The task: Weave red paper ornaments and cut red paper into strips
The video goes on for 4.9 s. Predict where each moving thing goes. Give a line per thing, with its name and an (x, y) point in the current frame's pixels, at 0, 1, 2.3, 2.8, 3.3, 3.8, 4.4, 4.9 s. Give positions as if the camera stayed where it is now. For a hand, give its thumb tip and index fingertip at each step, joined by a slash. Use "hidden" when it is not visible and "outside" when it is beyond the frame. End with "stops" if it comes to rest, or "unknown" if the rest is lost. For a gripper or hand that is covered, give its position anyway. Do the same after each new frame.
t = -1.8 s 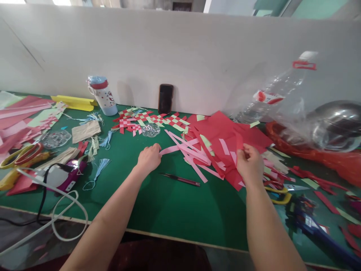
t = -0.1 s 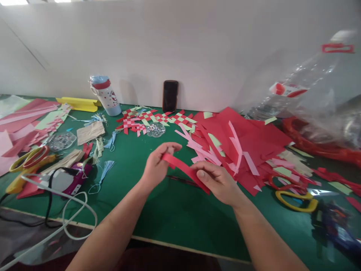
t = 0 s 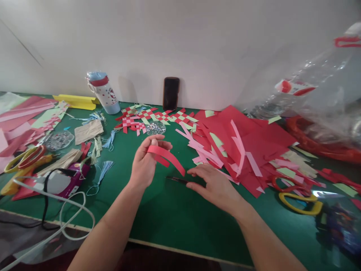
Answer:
red paper strip: (167, 156) (200, 158) (188, 180) (203, 173) (218, 158) stops
slim dark red craft tool: (180, 181) hidden hidden hidden hidden hidden (239, 183) (239, 183)
left hand: (160, 140)/(167, 140) (190, 163)/(195, 168) (198, 174)/(199, 170) (200, 182)/(202, 185) (203, 177)/(198, 177) (200, 170)/(194, 175) (198, 171)/(194, 171) (198, 170)/(194, 171)
right hand: (189, 179)/(189, 173) (215, 158)/(210, 154) (207, 161)/(203, 150) (207, 159)/(207, 159) (206, 161)/(205, 164) (204, 165)/(203, 167) (197, 167)/(198, 170) (196, 166)/(196, 170)

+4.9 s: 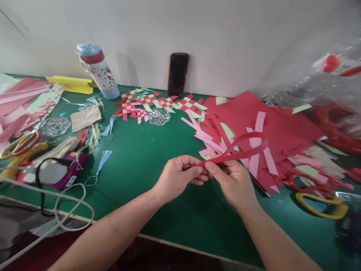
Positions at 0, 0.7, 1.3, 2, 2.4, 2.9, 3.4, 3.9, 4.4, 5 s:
red paper strip: (234, 154) (235, 154) (233, 154) (234, 154) (235, 155) (224, 158) (221, 160) (223, 161) (227, 161) (225, 166)
left hand: (209, 167)/(203, 167) (207, 164)/(201, 169) (204, 167)/(200, 170) (205, 165)/(200, 169) (211, 169)/(203, 169) (211, 172)/(202, 174) (208, 173)/(203, 175) (210, 174)/(203, 176) (211, 179)/(204, 183) (210, 172)/(218, 179)
right hand: (206, 162)/(205, 166) (207, 162)/(206, 165) (233, 152)/(234, 153) (229, 153)/(228, 155) (220, 157)/(218, 161) (210, 162)/(210, 168) (228, 153)/(229, 153) (244, 149)/(244, 150) (234, 161)/(219, 152) (224, 167)/(223, 169)

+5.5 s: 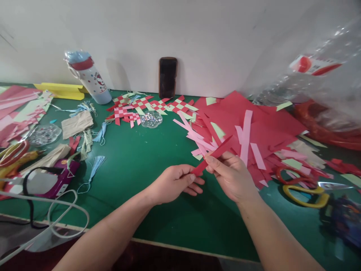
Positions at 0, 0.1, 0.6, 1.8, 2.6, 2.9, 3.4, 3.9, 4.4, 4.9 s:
left hand: (204, 175)/(201, 179) (204, 174)/(200, 179) (206, 178)/(200, 175) (201, 173)/(198, 180) (200, 172)/(196, 182) (199, 173)/(197, 181) (197, 173)/(197, 181) (194, 175)/(197, 183) (194, 175)/(197, 183) (192, 171)/(195, 180)
right hand: (206, 156)/(207, 159) (206, 156)/(207, 160) (205, 156)/(209, 162) (206, 155)/(207, 160) (198, 167)/(197, 165) (196, 164)/(199, 174) (204, 161)/(200, 160) (212, 151)/(215, 158) (222, 147)/(222, 150) (217, 151)/(214, 149)

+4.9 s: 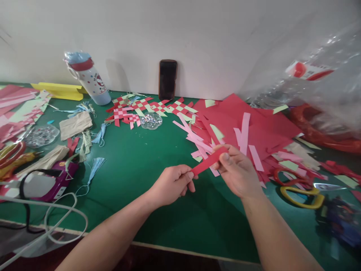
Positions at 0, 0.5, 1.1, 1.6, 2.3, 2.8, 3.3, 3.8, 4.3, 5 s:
red paper strip: (209, 161) (207, 162) (190, 182) (183, 188) (191, 183) (198, 170) (204, 161) (208, 158) (202, 160) (161, 155)
left hand: (192, 173)/(195, 182) (194, 174)/(196, 183) (201, 174)/(197, 181) (196, 173)/(195, 181) (189, 166)/(192, 166) (202, 177)/(196, 182) (192, 170)/(192, 180) (191, 170)/(193, 179) (184, 171)/(185, 178) (161, 166)/(157, 150)
right hand: (217, 154)/(213, 152) (204, 158)/(207, 166) (198, 161)/(203, 170) (207, 154)/(199, 164) (208, 159)/(211, 166) (209, 157)/(211, 162) (197, 165)/(198, 170) (206, 157)/(209, 164) (245, 141)/(244, 143) (223, 151)/(218, 149)

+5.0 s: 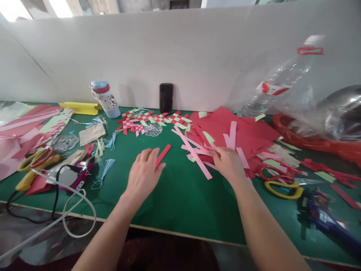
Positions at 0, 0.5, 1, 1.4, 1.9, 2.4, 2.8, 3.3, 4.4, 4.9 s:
long pink paper strip: (200, 165) (200, 165) (200, 165) (200, 165) (208, 150) (208, 183) (204, 170) (198, 174) (189, 163) (200, 157)
left hand: (162, 162)/(159, 150) (196, 169)/(204, 157) (200, 152)/(206, 152) (198, 143)/(201, 144) (191, 128)/(195, 131) (188, 149)/(193, 152) (195, 162)/(196, 165) (200, 168)/(205, 174) (194, 163)/(195, 169) (195, 163)/(198, 166)
right hand: (213, 151)/(210, 151) (225, 145)/(229, 138) (227, 151)/(237, 137) (238, 148)/(235, 137) (221, 150)/(218, 145) (203, 154)/(195, 162) (199, 155)/(197, 157) (196, 153)/(201, 165) (190, 160)/(190, 159) (196, 154)/(200, 160)

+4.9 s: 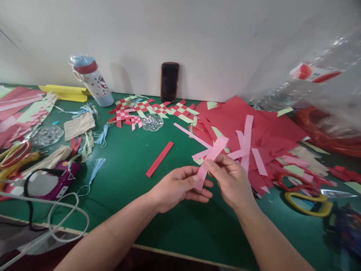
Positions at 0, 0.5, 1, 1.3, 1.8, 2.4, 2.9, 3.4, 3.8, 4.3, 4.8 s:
long pink paper strip: (210, 162) (214, 156) (220, 156) (221, 155) (222, 157) (222, 157) (223, 157) (224, 157) (222, 158) (217, 158) (219, 159)
left hand: (206, 175)/(208, 176) (207, 172)/(201, 178) (209, 179)/(202, 175) (205, 173)/(199, 176) (205, 173)/(198, 174) (205, 173)/(196, 174) (203, 171)/(196, 173) (204, 170)/(196, 174) (202, 169)/(194, 174) (202, 171)/(195, 176) (203, 172)/(195, 178)
right hand: (207, 160)/(211, 167) (206, 161)/(208, 166) (204, 163)/(204, 165) (203, 164)/(202, 166) (203, 164)/(201, 166) (202, 164)/(199, 167) (202, 165)/(199, 169) (202, 164)/(199, 167) (198, 165)/(198, 172) (209, 158)/(209, 165) (226, 150)/(227, 156)

